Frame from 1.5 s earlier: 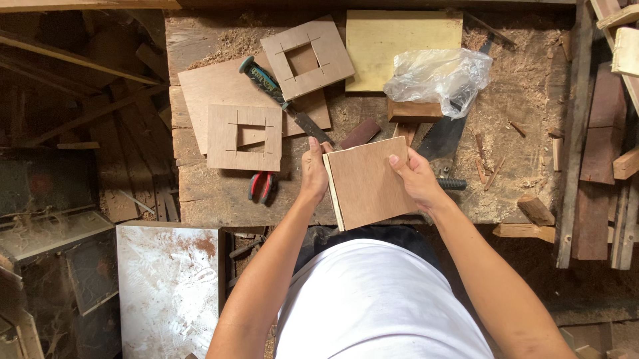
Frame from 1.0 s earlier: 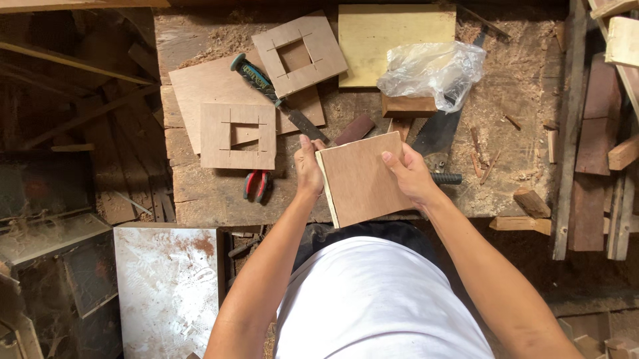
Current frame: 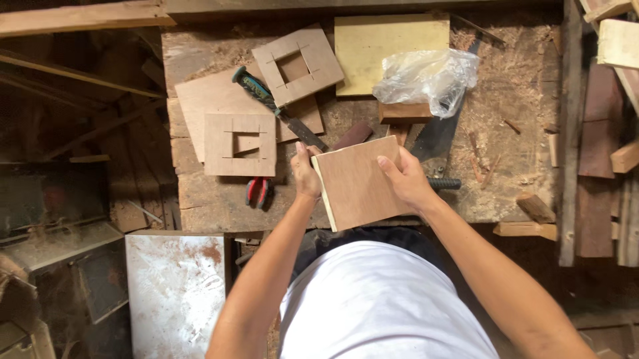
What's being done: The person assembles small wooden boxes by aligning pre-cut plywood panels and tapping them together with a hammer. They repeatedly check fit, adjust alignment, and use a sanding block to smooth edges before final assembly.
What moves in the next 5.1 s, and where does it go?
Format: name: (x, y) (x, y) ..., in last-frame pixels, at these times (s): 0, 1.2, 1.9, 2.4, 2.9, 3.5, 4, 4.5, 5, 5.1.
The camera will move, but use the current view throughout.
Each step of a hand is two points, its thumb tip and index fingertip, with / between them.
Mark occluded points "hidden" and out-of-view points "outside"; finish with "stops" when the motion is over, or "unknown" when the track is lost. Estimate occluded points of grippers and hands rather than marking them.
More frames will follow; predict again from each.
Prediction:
reddish-brown plywood panel: (363, 182) (342, 175) (299, 179) (297, 184) (292, 188) (292, 184) (304, 183) (316, 189) (310, 185) (312, 179)
light tan plywood panel: (323, 193) (300, 183) (282, 181) (277, 192) (280, 192) (287, 192) (288, 186) (281, 184) (276, 167) (274, 156)
left hand: (298, 143)/(321, 162) (306, 172)/(287, 142) (288, 171)/(261, 137) (280, 196)/(256, 154) (271, 195)/(262, 157) (280, 202)/(292, 210) (288, 206)/(301, 208) (275, 200)/(281, 194) (266, 193)/(272, 183) (266, 185)/(272, 176)
right hand: (381, 159)/(378, 153) (362, 150)/(355, 146) (306, 149)/(295, 152) (298, 153)/(300, 150) (276, 159)/(271, 137) (267, 165)/(271, 153) (279, 157)/(285, 150) (301, 145)/(298, 140) (320, 143)/(327, 162) (325, 139)/(332, 156)

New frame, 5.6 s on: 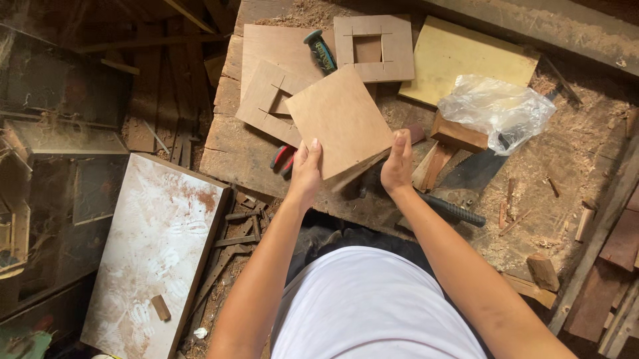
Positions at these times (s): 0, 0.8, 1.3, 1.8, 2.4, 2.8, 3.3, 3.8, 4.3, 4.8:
left hand: (315, 141)/(322, 134) (346, 157)/(334, 147) (328, 145)/(329, 139) (315, 145)/(322, 132) (317, 147)/(320, 132) (317, 145)/(318, 131) (341, 149)/(326, 134) (335, 139)/(323, 131) (333, 140)/(323, 127) (334, 140)/(323, 125)
right hand: (402, 135)/(392, 144) (397, 127)/(392, 143) (391, 130)/(390, 144) (384, 136)/(382, 145) (386, 136)/(386, 144) (385, 137)/(386, 145) (385, 136)/(386, 144) (385, 136)/(388, 146) (385, 137)/(381, 140) (386, 137)/(379, 134)

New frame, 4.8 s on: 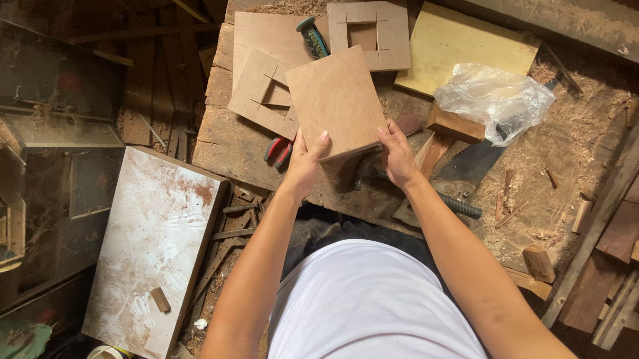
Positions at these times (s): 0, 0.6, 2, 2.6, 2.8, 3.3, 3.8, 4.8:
reddish-brown plywood panel: (351, 155) (344, 148) (354, 142) (352, 142) (351, 143) (349, 151) (351, 151) (346, 150)
light tan plywood panel: (337, 103) (332, 100) (339, 86) (339, 84) (337, 84) (335, 96) (336, 97) (338, 101)
left hand: (327, 133)/(316, 117) (320, 117)/(317, 114) (322, 122)/(316, 105) (322, 125)/(292, 87) (321, 127)/(301, 99) (310, 132)/(302, 120) (323, 126)/(317, 118) (309, 125)/(310, 119)
right hand: (380, 129)/(374, 126) (373, 114)/(364, 117) (387, 98)/(380, 106) (381, 109)/(389, 75) (379, 115)/(384, 83) (373, 127)/(376, 99) (376, 127)/(374, 114) (376, 121)/(373, 118)

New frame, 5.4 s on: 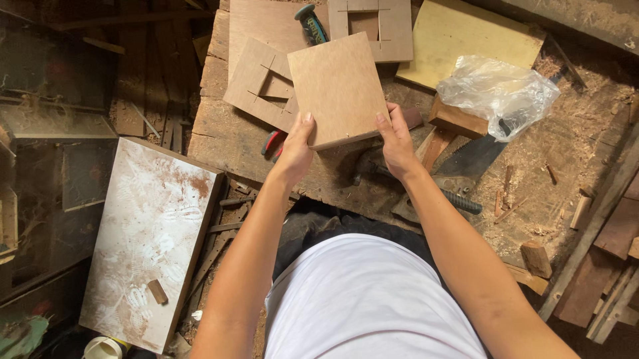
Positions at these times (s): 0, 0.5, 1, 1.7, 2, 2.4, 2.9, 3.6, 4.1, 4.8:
left hand: (311, 114)/(310, 105) (308, 116)/(305, 106) (328, 123)/(309, 103) (333, 121)/(320, 108) (333, 121)/(322, 108) (333, 118)/(321, 106) stops

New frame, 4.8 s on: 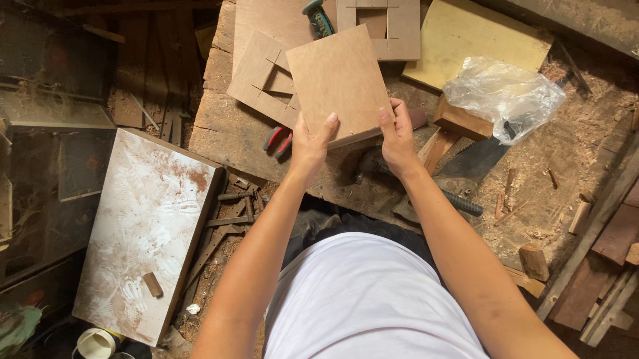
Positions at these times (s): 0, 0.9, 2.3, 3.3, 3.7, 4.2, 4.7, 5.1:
black claw hammer: (400, 178) (400, 178) (454, 180) (440, 185) (443, 195) (434, 194) (431, 194) (428, 190)
right hand: (383, 109)/(378, 104) (383, 114)/(383, 107) (440, 183)/(457, 166) (426, 187)/(427, 156) (424, 189)/(426, 159) (421, 193)/(426, 160) (417, 193)/(417, 160) (410, 187)/(409, 152)

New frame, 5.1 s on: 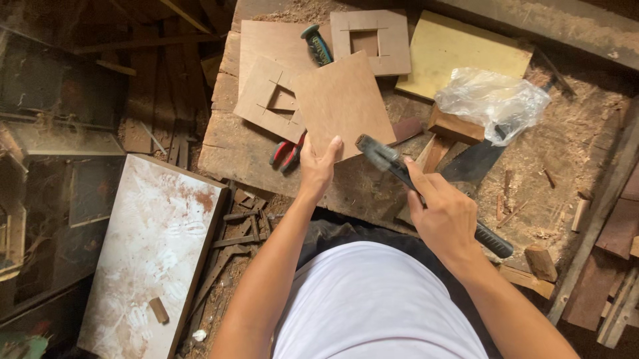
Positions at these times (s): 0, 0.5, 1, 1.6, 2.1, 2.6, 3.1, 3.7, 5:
reddish-brown plywood panel: hidden hidden hidden hidden hidden (340, 159) (340, 157) (366, 174) (365, 180)
light tan plywood panel: (343, 108) (344, 108) (342, 108) (342, 111) (338, 108) (338, 105) (339, 103) (356, 118) (366, 130)
black claw hammer: (427, 194) (427, 192) (423, 186) (423, 191) (427, 185) (416, 189) (419, 189) (437, 153) (423, 156)
left hand: (337, 139)/(326, 126) (336, 139)/(324, 125) (336, 139)/(325, 126) (335, 139)/(323, 126) (331, 138)/(323, 126) (331, 136)/(320, 124) (332, 134)/(325, 123) (337, 146)/(337, 138) (339, 137)/(338, 154)
right hand: (410, 193)/(407, 161) (409, 187)/(404, 158) (410, 187)/(407, 157) (412, 191)/(411, 165) (408, 178)/(412, 150) (402, 186)/(398, 152) (402, 190)/(399, 159) (417, 147)/(422, 143) (406, 146)/(408, 140)

